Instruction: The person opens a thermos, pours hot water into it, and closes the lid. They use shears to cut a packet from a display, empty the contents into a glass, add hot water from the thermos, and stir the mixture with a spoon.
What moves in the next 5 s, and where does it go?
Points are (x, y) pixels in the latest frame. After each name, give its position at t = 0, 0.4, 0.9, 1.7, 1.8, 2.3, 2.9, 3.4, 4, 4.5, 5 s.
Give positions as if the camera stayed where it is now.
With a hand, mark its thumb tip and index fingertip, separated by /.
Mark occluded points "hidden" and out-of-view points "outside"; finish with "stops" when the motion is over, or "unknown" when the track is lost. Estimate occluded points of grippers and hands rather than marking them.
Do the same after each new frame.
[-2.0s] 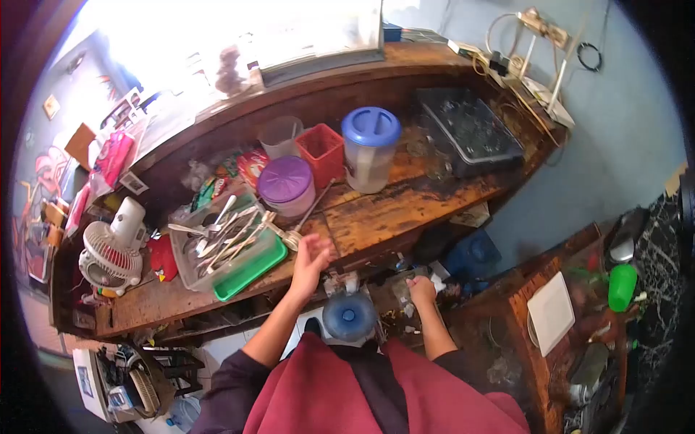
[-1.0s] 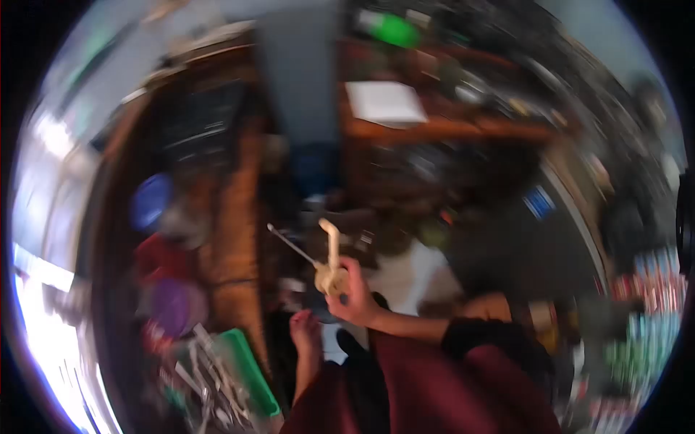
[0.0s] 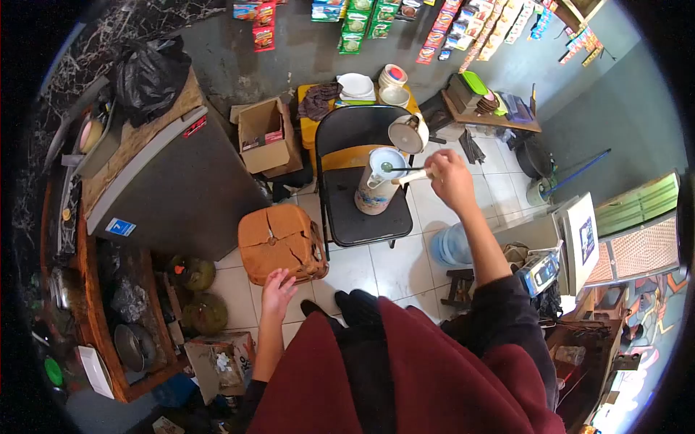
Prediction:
cream thermos pump tube: (426, 173) (400, 155) (389, 163) (392, 157) (392, 157) (390, 160) (393, 156) hidden hidden hidden hidden
left hand: (277, 273)/(277, 268) (280, 249)/(281, 245) (369, 173)/(368, 168) (381, 171)/(383, 165) (382, 172)/(384, 168) (380, 168)/(379, 166) (392, 125)/(383, 119) (383, 151)/(372, 150) (382, 168)/(371, 153) (389, 169)/(375, 146) (390, 170)/(375, 147)
right hand: (439, 175)/(431, 165) (404, 154)/(398, 150) (392, 165)/(384, 160) (392, 163)/(390, 162) (392, 165)/(389, 163) (387, 164)/(387, 161) (415, 127)/(410, 135) (392, 170)/(408, 138) (392, 171)/(402, 139) (406, 153)/(405, 150) (399, 145)/(398, 139)

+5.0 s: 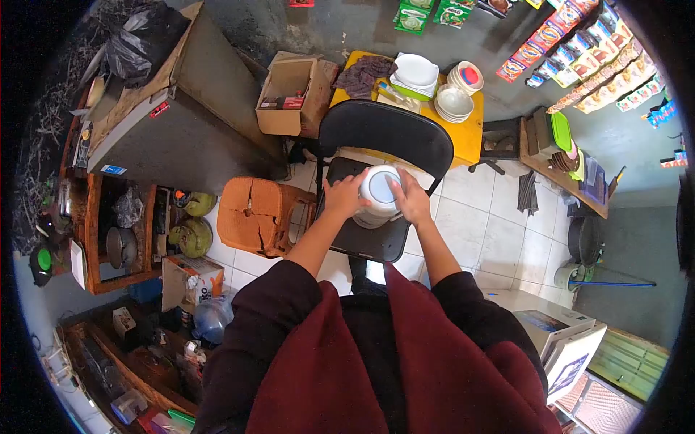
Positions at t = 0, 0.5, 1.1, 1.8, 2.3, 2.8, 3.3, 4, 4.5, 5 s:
white floral thermos: (377, 197) (379, 198) (382, 193) (308, 217) (130, 313) (102, 376) (93, 386) (96, 389) (102, 388) (103, 387)
left hand: (370, 205)/(367, 169) (370, 207)/(366, 172) (372, 186)/(372, 158) (281, 189)/(273, 179) (102, 305)/(99, 299) (82, 379)/(78, 376) unknown
right hand: (393, 182)/(404, 170) (400, 187)/(410, 179) (403, 184)/(404, 187) (299, 185)/(311, 178) (100, 292)/(104, 280) (76, 365)/(74, 355) unknown

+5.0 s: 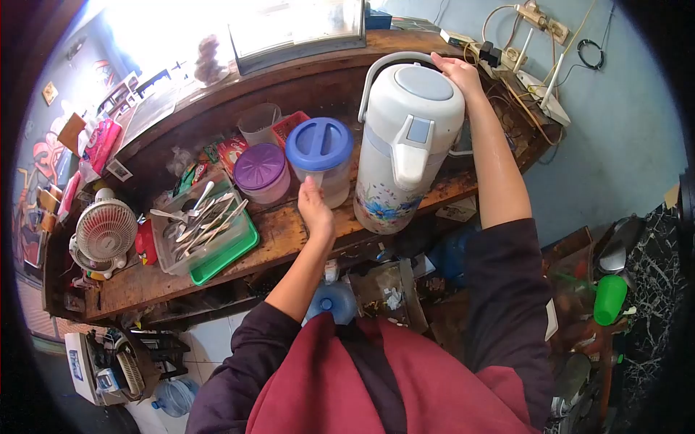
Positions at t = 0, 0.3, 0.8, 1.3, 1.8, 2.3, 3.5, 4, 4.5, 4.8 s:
white floral thermos: (404, 148) (403, 147) (405, 144) (400, 139) (357, 110) (353, 104) (353, 110) stops
plastic pitcher with blue lid: (320, 159) (292, 182) stops
left hand: (307, 176)/(321, 184) (274, 207)/(288, 207) (404, 223)/(363, 188) (399, 215)/(356, 182) (369, 184)/(324, 155) (366, 171)/(326, 149) (360, 191)/(327, 161) unknown
right hand: (429, 55)/(435, 63) (428, 54)/(435, 62) (468, 106)/(442, 122) (408, 200)/(428, 171) (375, 172)/(392, 142) (398, 140)/(398, 132) (409, 102)/(406, 98) (402, 74)/(384, 80) (368, 212)/(362, 207) (325, 246)/(331, 235)

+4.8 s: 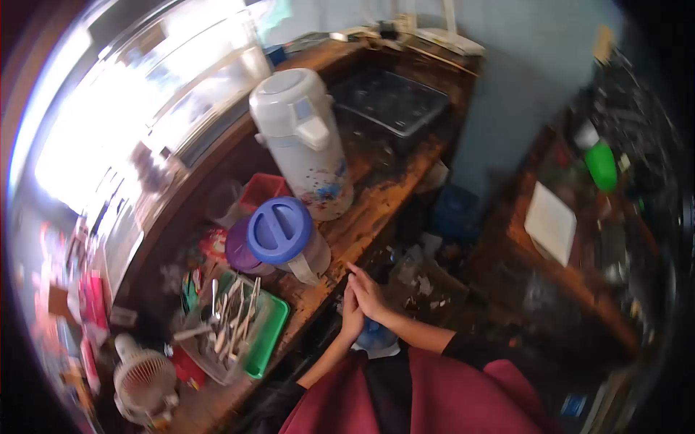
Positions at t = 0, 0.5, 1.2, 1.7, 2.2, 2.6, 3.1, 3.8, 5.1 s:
left hand: (365, 296)/(355, 277) (389, 346)/(390, 328) outside outside outside outside outside outside outside
right hand: (352, 276)/(350, 263) (417, 384)/(440, 376) outside outside outside outside outside outside outside

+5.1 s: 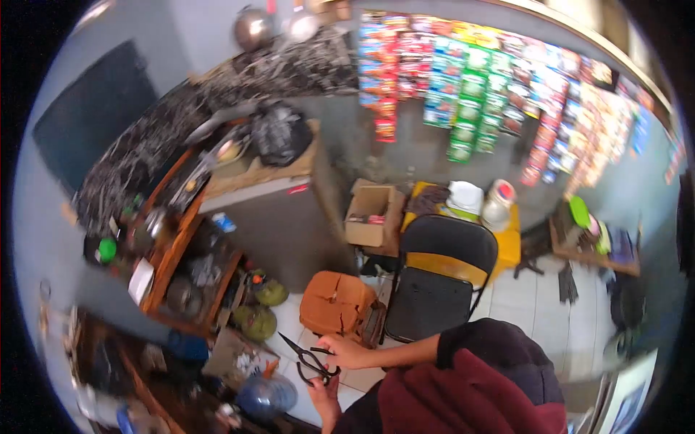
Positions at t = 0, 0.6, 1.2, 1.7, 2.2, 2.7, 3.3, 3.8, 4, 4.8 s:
black shears: (309, 359) (415, 337) (539, 295) (606, 220) (596, 169) (594, 129) (588, 117) (587, 113) (587, 111) (592, 124)
blue and brown drink sachet: hidden hidden hidden (572, 113) (572, 113) (572, 116) (573, 115) (574, 116) (576, 118) (582, 140)
left hand: (312, 378)/(318, 371) (402, 365)/(401, 360) (494, 305)/(495, 294) (577, 157)/(574, 153) (572, 104)/(566, 103) (574, 106)/(571, 107) (575, 109)/(573, 109) (576, 109)/(573, 109) (578, 110)/(576, 110) (585, 133)/(582, 133)
right hand: (326, 360)/(322, 349) (402, 350)/(406, 348) (529, 294)/(530, 289) (604, 223)/(601, 219) (595, 167)/(597, 166) (598, 128)/(597, 128) (594, 118)/(596, 119) (592, 116)/(595, 118) (592, 115)/(595, 116) (597, 122)/(598, 121)

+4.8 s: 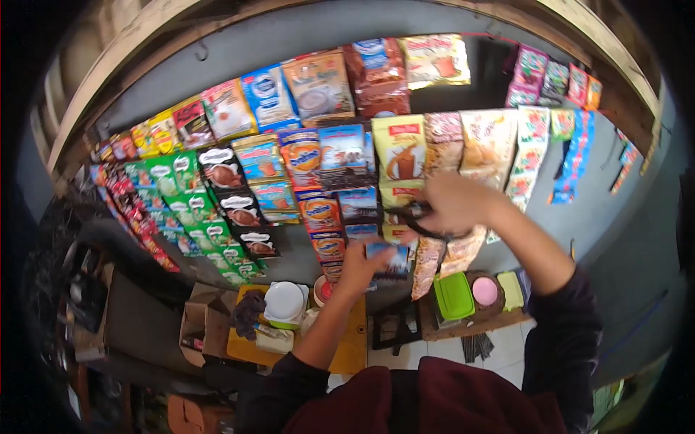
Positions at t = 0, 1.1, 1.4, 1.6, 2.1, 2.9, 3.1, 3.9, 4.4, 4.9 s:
black shears: (418, 217) outside outside hidden hidden hidden hidden hidden hidden hidden
blue and brown drink sachet: (389, 261) outside hidden hidden hidden hidden hidden hidden hidden hidden
left hand: (392, 249)/(390, 246) outside unknown
right hand: (424, 220)/(435, 210) outside outside unknown

